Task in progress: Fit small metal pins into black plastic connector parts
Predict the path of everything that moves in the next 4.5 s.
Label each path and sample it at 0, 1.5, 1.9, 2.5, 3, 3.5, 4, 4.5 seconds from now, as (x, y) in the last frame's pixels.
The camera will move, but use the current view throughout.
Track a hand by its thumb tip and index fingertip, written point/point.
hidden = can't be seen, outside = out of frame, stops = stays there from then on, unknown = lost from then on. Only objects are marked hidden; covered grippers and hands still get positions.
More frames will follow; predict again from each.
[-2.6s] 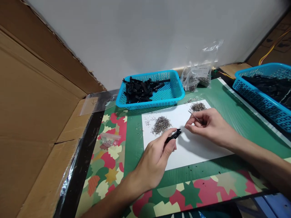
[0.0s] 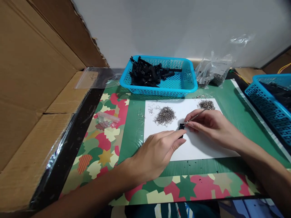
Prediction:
black plastic connector part: (181, 130) (178, 128) (178, 127) (179, 117) (188, 110) hidden hidden hidden
thin metal rod tool: (195, 117) (194, 117) (191, 112) (185, 105) hidden hidden hidden hidden
left hand: (183, 141)/(188, 135) (177, 126)/(186, 128) (179, 126)/(183, 128) (177, 128)/(176, 128) (177, 122)/(172, 113) (181, 146)/(184, 151) (179, 146)/(184, 151) (173, 140)/(177, 145)
right hand: (188, 123)/(188, 128) (186, 125)/(186, 128) (186, 122)/(185, 123) (183, 109)/(180, 118) (208, 101)/(198, 106) outside (184, 60)/(180, 66) (160, 79)/(160, 73)

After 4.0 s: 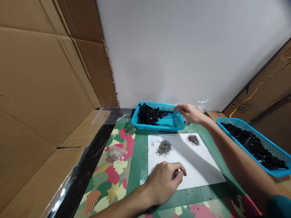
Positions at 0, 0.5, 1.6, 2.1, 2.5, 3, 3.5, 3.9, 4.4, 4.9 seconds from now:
black plastic connector part: hidden (164, 116) (173, 144) (166, 142) (167, 143) (167, 144) (166, 143) (167, 144) stops
left hand: (182, 173)/(186, 179) (177, 167)/(180, 173) (170, 148)/(170, 148) (169, 147)/(167, 150) (171, 149)/(170, 155) (172, 150)/(172, 156) (171, 150)/(171, 156) (173, 152)/(172, 156) stops
right hand: (178, 110)/(175, 112) (162, 118)/(161, 114) (179, 146)/(179, 147) (176, 149)/(177, 150) (178, 148)/(180, 151) (176, 151)/(177, 155) (176, 148)/(176, 152) (176, 154)/(174, 156) (177, 152)/(174, 155) (180, 155)/(178, 157)

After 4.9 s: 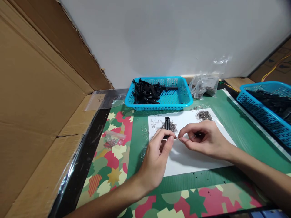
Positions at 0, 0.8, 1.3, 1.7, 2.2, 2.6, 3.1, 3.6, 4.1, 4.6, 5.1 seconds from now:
black plastic connector part: (167, 127) (173, 129) (176, 129) (176, 129) (177, 130) (178, 130) (182, 135) (181, 136) (186, 146) (187, 145) (184, 142)
thin metal rod tool: hidden hidden hidden hidden hidden hidden (184, 131) (188, 131) (193, 117) (194, 124) (191, 117)
left hand: (173, 135)/(176, 140) (175, 139)/(171, 125) (176, 141)/(176, 125) (175, 142)/(174, 124) (176, 141)/(174, 125) (177, 141)/(178, 126) (173, 136)/(182, 131) (179, 141)/(173, 139) (180, 148)/(179, 143) (179, 151)/(180, 148) (180, 149)/(179, 145)
right hand: (182, 138)/(180, 140) (181, 141)/(180, 144) (183, 143)/(182, 145) (183, 144)/(181, 145) (183, 145)/(179, 145) (182, 144)/(178, 145) (186, 137)/(181, 141) (188, 128)/(179, 124) (194, 107)/(187, 119) (187, 133)/(188, 137) (187, 123)/(187, 123)

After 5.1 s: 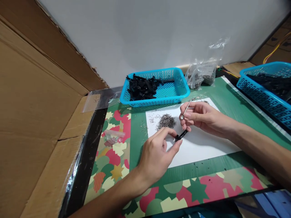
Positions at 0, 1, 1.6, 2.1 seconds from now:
thin metal rod tool: (186, 108) (181, 122) stops
right hand: (182, 116)/(182, 116) (179, 133)/(180, 135) (178, 134)/(181, 136) (180, 136)/(182, 137)

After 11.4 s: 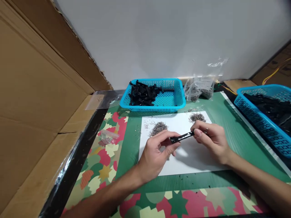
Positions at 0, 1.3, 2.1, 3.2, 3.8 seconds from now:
black plastic connector part: (182, 137) (182, 140) (183, 143) (178, 137) (178, 134)
thin metal rod tool: (203, 132) hidden (203, 121) stops
left hand: (180, 142)/(181, 137) (179, 149)/(187, 143) (181, 151)/(188, 146) (178, 145)/(183, 138) (178, 143)/(182, 136)
right hand: (192, 132)/(197, 141) (197, 111)/(198, 119) (196, 126)/(198, 128) (201, 126)/(200, 128) (199, 126)/(201, 129)

